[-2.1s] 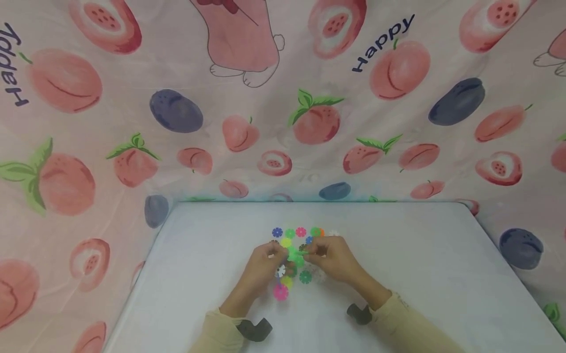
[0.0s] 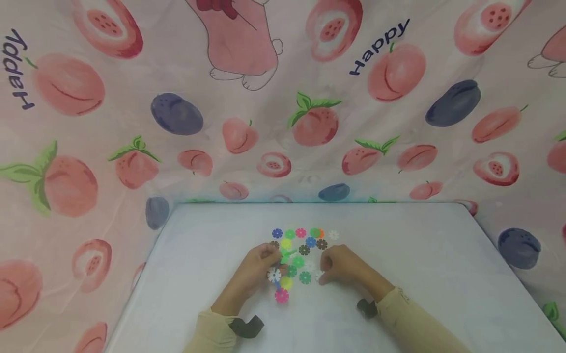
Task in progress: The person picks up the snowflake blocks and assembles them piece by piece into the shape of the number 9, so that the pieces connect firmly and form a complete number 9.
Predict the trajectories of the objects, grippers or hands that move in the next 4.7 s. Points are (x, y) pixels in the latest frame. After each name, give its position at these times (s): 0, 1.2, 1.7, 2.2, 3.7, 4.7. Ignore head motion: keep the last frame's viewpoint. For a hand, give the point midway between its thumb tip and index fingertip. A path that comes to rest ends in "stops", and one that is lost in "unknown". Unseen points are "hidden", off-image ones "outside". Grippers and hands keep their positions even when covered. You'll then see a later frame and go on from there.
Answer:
white snowflake block: (319, 276) (305, 256) (305, 255) (305, 254) (299, 241) (294, 246)
brown snowflake block: (322, 244) hidden hidden hidden (323, 244) (305, 247)
right hand: (323, 275) (308, 254) (309, 252) (309, 252) (324, 250) (310, 246)

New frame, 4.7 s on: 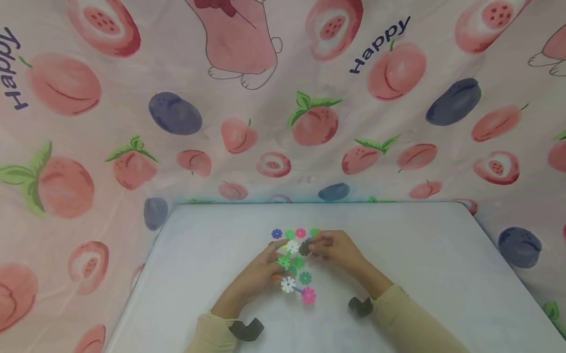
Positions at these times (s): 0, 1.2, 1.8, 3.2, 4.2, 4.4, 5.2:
left hand: (288, 253) (288, 252) (290, 247) (291, 244) stops

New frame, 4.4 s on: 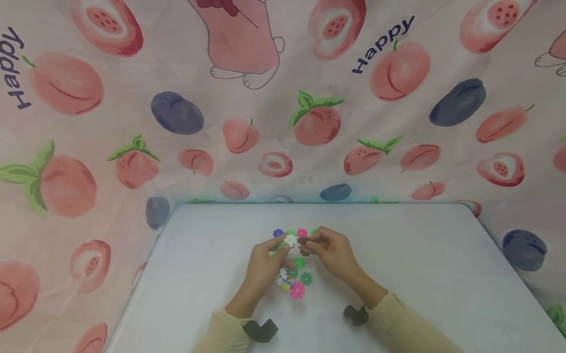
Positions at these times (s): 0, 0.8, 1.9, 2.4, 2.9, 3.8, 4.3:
white snowflake block: (291, 241) (292, 244) (283, 248) (280, 252) hidden hidden hidden
brown snowflake block: (302, 240) (299, 244) (290, 247) stops
blue snowflake block: hidden hidden (312, 243) (312, 242) (306, 247) (302, 248) (299, 247)
right hand: (307, 245) (304, 248) (316, 238) (312, 243) (309, 243) (305, 245) (302, 245)

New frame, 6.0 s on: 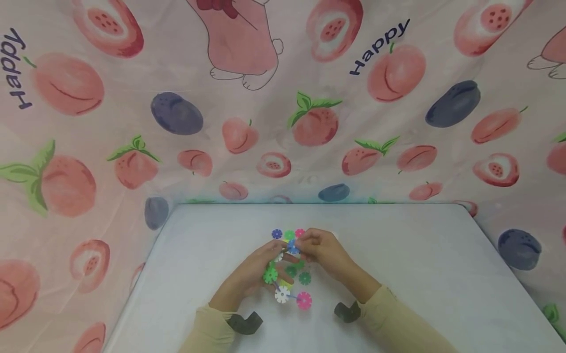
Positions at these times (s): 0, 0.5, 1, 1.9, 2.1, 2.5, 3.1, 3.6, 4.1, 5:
blue snowflake block: (293, 247) (292, 249) (293, 251) (291, 248) (289, 246) (291, 245) (290, 246) (289, 247) (287, 249) (281, 244)
white snowflake block: (310, 267) (310, 267) (309, 266) (304, 252) (302, 249) (301, 249) (300, 249) (297, 247) (296, 249) (291, 242)
right hand: (297, 244) (303, 243) (309, 264) (305, 252) (304, 251) (303, 251) (303, 251) (300, 250) (300, 249) (303, 245)

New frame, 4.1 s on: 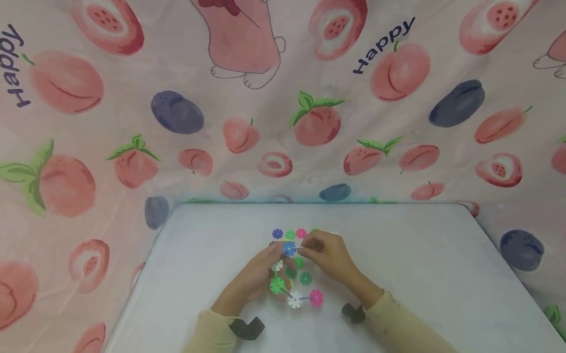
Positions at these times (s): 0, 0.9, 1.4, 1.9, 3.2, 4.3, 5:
white snowflake block: (278, 266) (273, 264) (273, 265) (272, 266) (269, 270) (270, 277) (272, 279)
blue snowflake block: (288, 249) (283, 245) (282, 245) (281, 246) (280, 255) (277, 259) (281, 260)
white snowflake block: (297, 249) (292, 243) (291, 243) (291, 244) (288, 251) stops
right hand: (301, 249) (305, 245) (307, 255) (309, 259) (304, 246) (301, 251) (299, 248)

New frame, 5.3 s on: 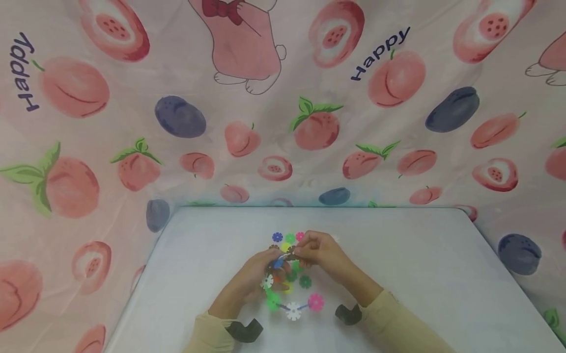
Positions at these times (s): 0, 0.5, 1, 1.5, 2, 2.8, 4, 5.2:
blue snowflake block: (278, 264) (276, 267) (271, 263) (269, 265) (268, 264) (272, 265) (273, 266) (267, 269)
white snowflake block: (284, 256) (280, 255) (277, 255) (275, 255) (273, 253) (277, 254) (280, 255) (273, 257)
brown snowflake block: (293, 252) (288, 253) (284, 248) (281, 249) (279, 248) (283, 250) (287, 251) (279, 251)
white snowflake block: hidden hidden hidden (333, 237) (335, 240) (302, 249) (296, 250) (289, 256)
left hand: (286, 255) (289, 253) (281, 247) (282, 249) (278, 246) (285, 243) (287, 242) (280, 245)
right hand: (297, 251) (296, 252) (316, 240) (331, 236) (334, 242) (303, 253) (299, 255) (318, 237)

